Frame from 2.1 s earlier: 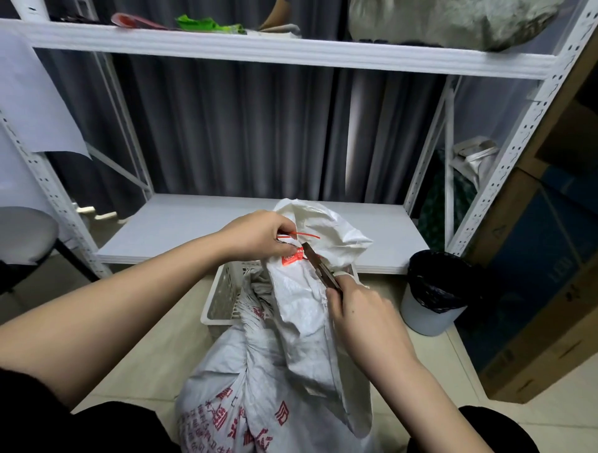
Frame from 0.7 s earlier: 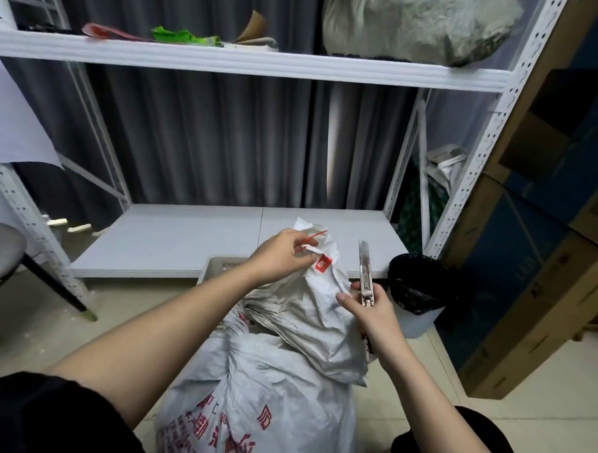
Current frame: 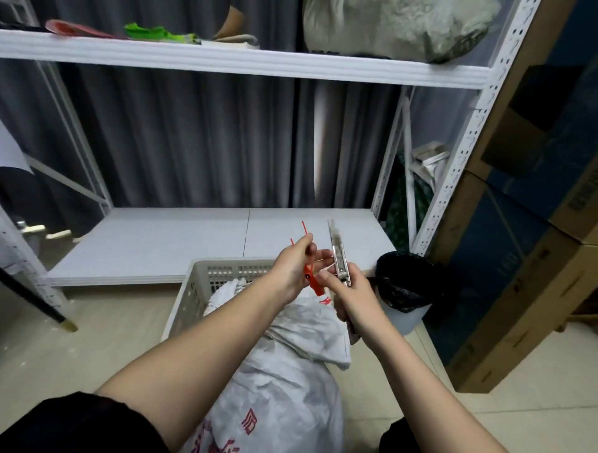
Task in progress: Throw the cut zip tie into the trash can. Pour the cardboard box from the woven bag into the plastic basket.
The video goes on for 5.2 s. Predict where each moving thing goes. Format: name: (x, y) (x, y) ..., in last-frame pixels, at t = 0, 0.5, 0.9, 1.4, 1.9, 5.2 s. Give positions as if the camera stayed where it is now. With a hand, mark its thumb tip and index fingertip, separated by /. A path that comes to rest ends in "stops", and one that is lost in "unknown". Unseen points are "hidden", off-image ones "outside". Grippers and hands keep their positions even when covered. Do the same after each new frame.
red zip tie: (310, 273) (394, 248) (414, 261) (408, 284) hidden hidden
metal utility knife: (341, 266) (419, 252) (432, 269) (422, 280) (376, 258) (351, 387)
left hand: (311, 236)/(311, 251) (393, 238)/(400, 243) (410, 260)/(415, 262) (395, 275)/(395, 278) (381, 273)/(380, 273) (294, 276)/(300, 276)
right hand: (321, 272)/(329, 273) (396, 256)/(398, 256) (419, 265)/(418, 266) (415, 279)/(414, 281) (372, 253)/(371, 255) (305, 302)/(304, 305)

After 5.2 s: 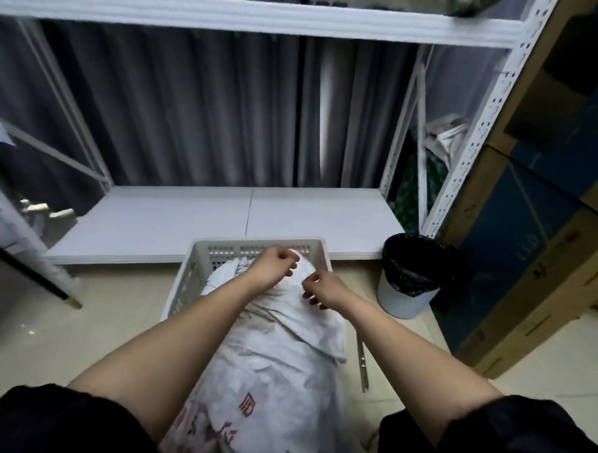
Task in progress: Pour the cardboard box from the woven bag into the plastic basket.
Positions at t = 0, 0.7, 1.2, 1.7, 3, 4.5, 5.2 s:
white woven bag with red print: (266, 360) (233, 368) (222, 310) (219, 308) (236, 309) (236, 324) (237, 349)
left hand: (294, 257)/(300, 258) (234, 275)/(230, 277) (208, 250)/(206, 255) (236, 203)/(193, 191) (195, 235)/(207, 246) (171, 270)/(179, 246) (177, 281)/(178, 270)
right hand: (305, 285)/(304, 289) (242, 265)/(258, 271) (255, 228)/(236, 229) (257, 232)/(265, 220) (288, 210)/(291, 206) (300, 255)/(302, 249) (303, 265)/(297, 286)

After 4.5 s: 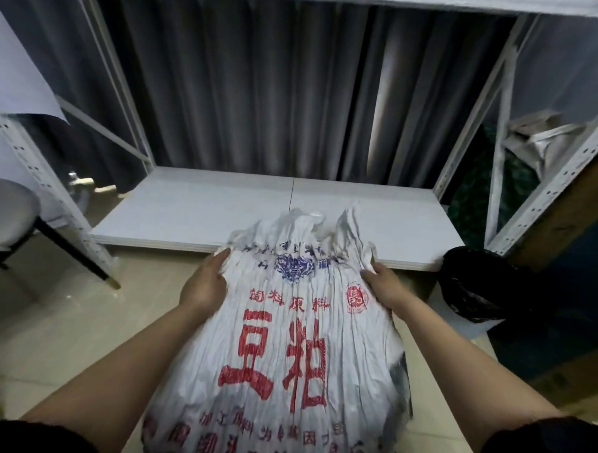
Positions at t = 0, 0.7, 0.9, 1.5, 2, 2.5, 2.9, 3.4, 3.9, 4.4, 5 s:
white woven bag with red print: (285, 346) (284, 373) (278, 391) (288, 403) (292, 395) (290, 386) (276, 416) (274, 384) (289, 375) (302, 342) (300, 312)
left hand: (217, 275)/(226, 247) (220, 285)/(221, 271) (238, 293)/(220, 281) (208, 384)/(190, 360) (220, 304)/(216, 308) (220, 300)/(224, 308) (257, 422)/(244, 330) outside/(277, 433) (278, 436)/(288, 420) (313, 254)/(303, 254) (244, 341)/(239, 257)
right hand: (363, 272)/(363, 263) (368, 286)/(355, 308) (372, 350)/(373, 333) (372, 315)/(374, 321) outside/(341, 434) (287, 411)/(289, 405) (310, 310)/(311, 327) (319, 249)/(316, 261) (308, 247)/(321, 236) outside/(343, 376) (353, 250)/(370, 246)

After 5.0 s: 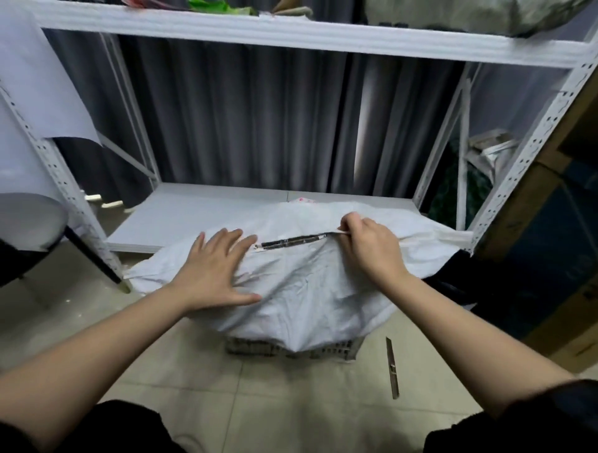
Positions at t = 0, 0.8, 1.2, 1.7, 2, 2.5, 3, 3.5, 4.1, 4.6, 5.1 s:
white woven bag with red print: (299, 276) (305, 214) (303, 188) (310, 189) (297, 206) (302, 215) (307, 227) (306, 239) (307, 243) (306, 240) (305, 238)
left hand: (259, 296)/(252, 240) (223, 110)/(225, 114) (227, 74)/(225, 76) (237, 66)/(232, 72) (250, 73)/(247, 83) (202, 139)/(229, 130) (241, 140)/(254, 142) (278, 161)/(280, 145) (274, 155)/(282, 133) (273, 192)/(297, 151) (272, 172)/(276, 168)
right hand: (335, 228)/(348, 227) (378, 111)/(378, 118) (383, 70)/(381, 73) (386, 78)/(383, 79) (347, 175)/(355, 167) (391, 156)/(385, 146) (381, 163)/(363, 161) (352, 178)/(348, 159) (352, 233)/(357, 180) (352, 183)/(345, 178) (334, 174)/(332, 171)

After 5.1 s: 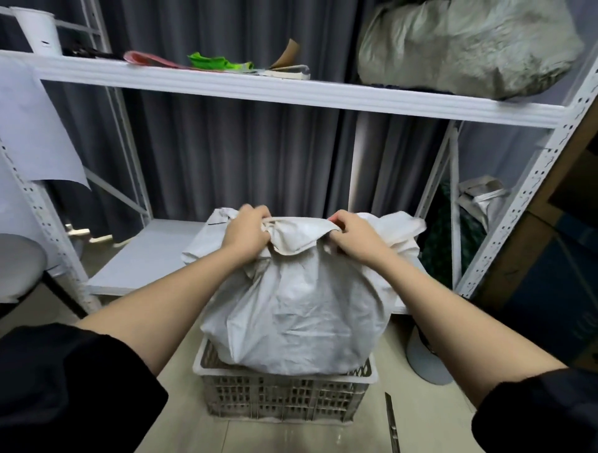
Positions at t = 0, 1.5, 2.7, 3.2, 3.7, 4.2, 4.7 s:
white woven bag with red print: (299, 299) (301, 278) (295, 280) (297, 288) (303, 279) (302, 277) (294, 246)
left hand: (265, 228)/(269, 224) (243, 196)/(245, 193) (272, 250)/(273, 218) (258, 217)/(262, 212) (280, 223)/(292, 217) (271, 229)/(266, 215) (258, 164)/(259, 155)
right hand: (330, 232)/(327, 228) (374, 212)/(388, 205) (341, 202)/(337, 199) (309, 239)/(323, 222) (344, 226)/(345, 222) (332, 214)/(333, 212) (358, 168)/(355, 166)

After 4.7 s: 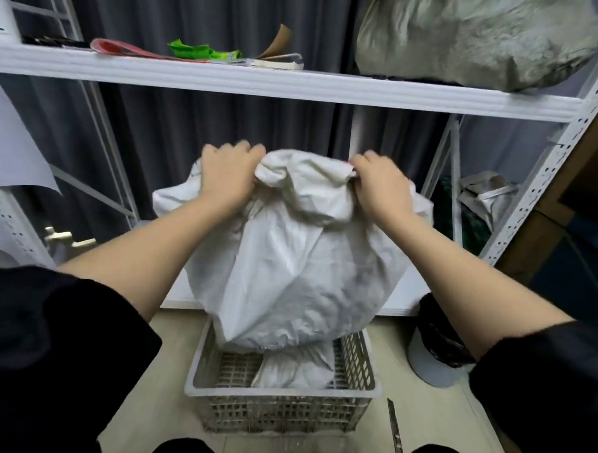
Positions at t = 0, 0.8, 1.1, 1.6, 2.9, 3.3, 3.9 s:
white woven bag with red print: (292, 262) (301, 264) (297, 238) (291, 266) (296, 298) (298, 299) (295, 272)
left hand: (250, 170)/(250, 158) (246, 165)/(255, 148) (236, 119)/(244, 109) (239, 159)/(253, 160) (262, 225)/(271, 211) (275, 237)/(274, 218) (233, 203)/(230, 179)
right hand: (363, 173)/(358, 169) (365, 170)/(360, 160) (371, 138)/(368, 126) (339, 212)/(347, 206) (325, 254)/(321, 217) (355, 240)/(358, 233) (370, 199)/(376, 183)

